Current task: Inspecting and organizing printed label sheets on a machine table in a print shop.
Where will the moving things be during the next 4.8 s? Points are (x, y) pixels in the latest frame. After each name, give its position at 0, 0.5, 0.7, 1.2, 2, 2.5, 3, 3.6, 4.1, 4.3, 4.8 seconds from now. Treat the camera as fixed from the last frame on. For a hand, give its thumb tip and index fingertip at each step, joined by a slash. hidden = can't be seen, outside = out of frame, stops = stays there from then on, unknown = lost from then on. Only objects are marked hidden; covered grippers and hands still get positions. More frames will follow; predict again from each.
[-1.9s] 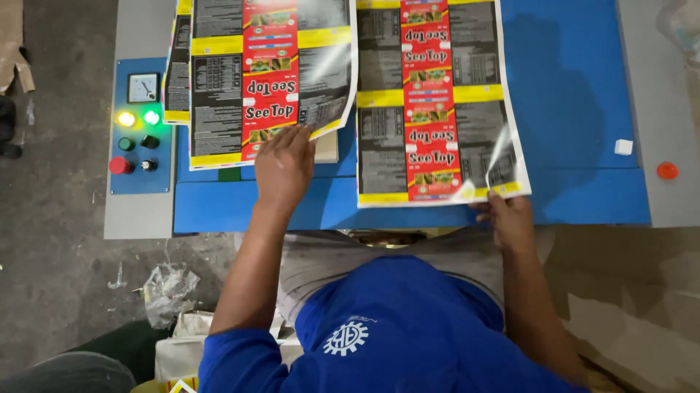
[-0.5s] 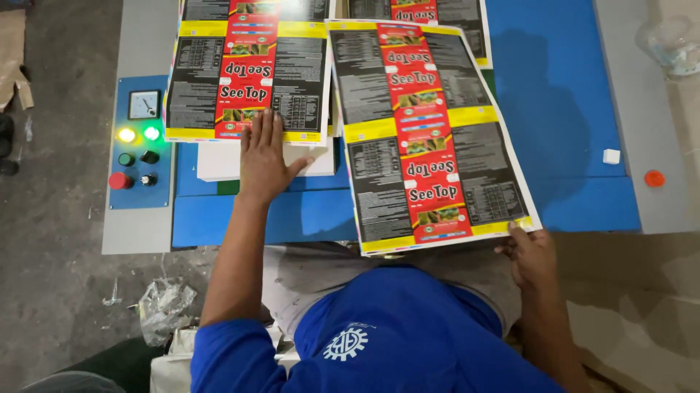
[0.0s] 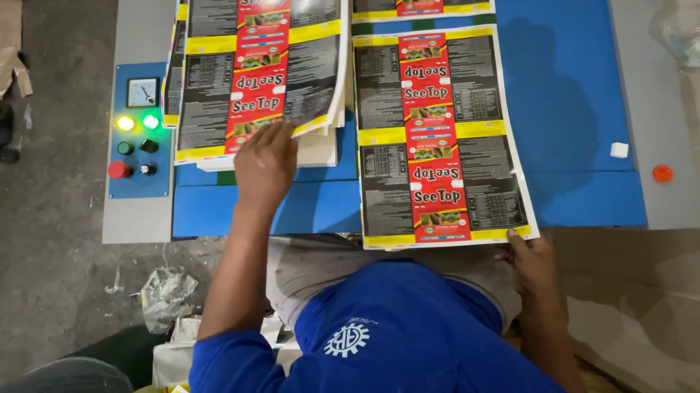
printed See Top label sheet: (431, 134) (403, 63) (407, 28) (407, 28) (407, 28) hidden hidden hidden hidden hidden hidden
printed See Top label sheet: (262, 42) (265, 54) (270, 64) (327, 112) (438, 132) (407, 82) (399, 22) (399, 22) (399, 22) (399, 22) hidden
printed See Top label sheet: hidden (165, 41) (165, 41) (165, 41) (247, 33) (243, 46) (266, 88) (366, 118) (439, 133) (437, 135) (414, 66)
printed See Top label sheet: hidden hidden hidden hidden hidden (163, 50) (163, 50) (163, 50) (243, 38) (246, 37) (245, 49)
left hand: (294, 139)/(290, 124) (310, 151)/(306, 137) (326, 170)/(323, 153) (382, 204)/(377, 177) (287, 144)/(279, 123) (305, 152)/(300, 139) (358, 196)/(355, 179) (319, 156)/(307, 133) (291, 153)/(279, 130) (285, 139)/(280, 125) (305, 150)/(300, 136)
right hand: (510, 230)/(506, 225) (491, 156)/(487, 152) (485, 180)/(489, 168) (439, 200)/(432, 194) (518, 233)/(517, 225) (489, 173)/(486, 169) (448, 200)/(445, 186) (481, 205)/(479, 197) (528, 233)/(527, 226) (518, 230)/(516, 224) (485, 156)/(481, 152)

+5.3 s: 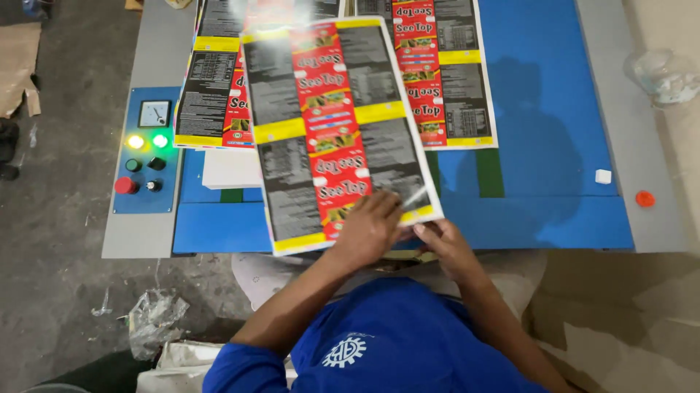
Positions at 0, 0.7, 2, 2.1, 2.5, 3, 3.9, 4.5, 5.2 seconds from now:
printed See Top label sheet: (330, 122) (433, 152) (412, 51) (412, 51) (412, 51) (412, 51) hidden hidden hidden
printed See Top label sheet: (221, 52) (221, 52) (303, 94) (316, 112) (363, 131) (434, 152) (422, 64) stops
printed See Top label sheet: hidden hidden (206, 58) (206, 58) (206, 58) (266, 51) (285, 80) (348, 134) (437, 155)
printed See Top label sheet: hidden hidden hidden hidden hidden hidden (214, 60) (214, 60) (284, 52)
left hand: (400, 224)/(396, 203) (310, 178)/(290, 146) (376, 215)/(370, 202) (392, 227)/(388, 210) (329, 170)/(320, 152) (294, 160)/(284, 137) (320, 184)/(317, 169) (361, 201)/(357, 180) (286, 156)/(281, 140)
right hand: (425, 224)/(417, 215) (512, 249)/(509, 245) (434, 218)/(431, 206) (417, 223)/(411, 213) (473, 222)/(468, 215) (517, 255)/(515, 248) (477, 193)/(477, 185) (446, 226)/(441, 219) (508, 260)/(504, 254)

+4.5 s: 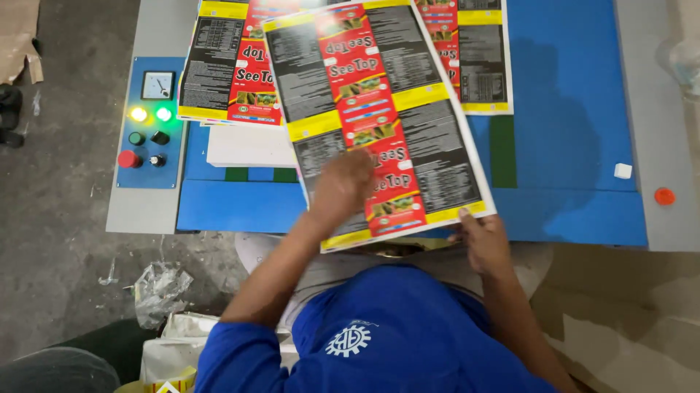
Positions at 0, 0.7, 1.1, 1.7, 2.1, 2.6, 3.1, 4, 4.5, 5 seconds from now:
printed See Top label sheet: (367, 112) (462, 138) (449, 100) (465, 8) (465, 8) (465, 8) (465, 8) hidden hidden hidden
printed See Top label sheet: (241, 24) (304, 17) (312, 23) (327, 34) (372, 103) (457, 129) (444, 124) (457, 15) stops
printed See Top label sheet: hidden hidden (207, 35) (207, 35) (207, 35) (207, 35) (293, 34) (346, 94) (412, 118) (451, 137)
printed See Top label sheet: hidden hidden hidden hidden hidden hidden (219, 21) (219, 21) (219, 21) (286, 23)
left hand: (374, 185)/(370, 163) (297, 137)/(293, 120) (318, 145)/(313, 132) (372, 187)/(369, 167) (381, 187)/(376, 161) (302, 146)/(287, 113) (312, 133)/(307, 122) (397, 215)/(397, 190) (311, 137)/(289, 103) (295, 140)/(293, 124)
right hand: (460, 213)/(455, 206) (522, 249)/(518, 243) (505, 208)/(501, 204) (459, 204)/(457, 190) (454, 210)/(450, 202) (517, 241)/(514, 236) (495, 230)/(493, 224) (424, 205)/(418, 191) (488, 226)/(484, 221) (507, 245)/(505, 240)

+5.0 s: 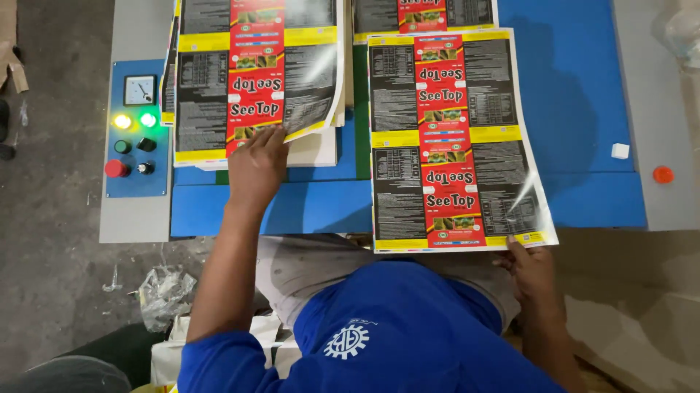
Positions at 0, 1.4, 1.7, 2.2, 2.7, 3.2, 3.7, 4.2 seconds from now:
printed See Top label sheet: (444, 136) (444, 27) (444, 27) (444, 27) hidden hidden hidden hidden
printed See Top label sheet: (257, 39) (343, 118) (408, 123) (439, 138) (423, 91) (406, 41) stops
printed See Top label sheet: hidden (221, 34) (221, 34) (260, 34) (254, 53) (277, 97) (363, 121) (434, 139)
printed See Top label sheet: hidden hidden hidden hidden (172, 45) (172, 45) (172, 45) (245, 35)
left hand: (287, 145)/(283, 130) (368, 187)/(360, 163) (302, 147)/(276, 110) (284, 133)/(281, 118) (300, 147)/(296, 135) (364, 198)/(360, 180) (336, 162)/(324, 138) (288, 149)/(277, 123)
right hand: (510, 237)/(508, 232) (451, 204)/(445, 199) (496, 221)/(492, 214) (507, 237)/(504, 230) (490, 178)/(485, 175) (447, 196)/(444, 181) (468, 208)/(465, 199) (516, 237)/(513, 230)

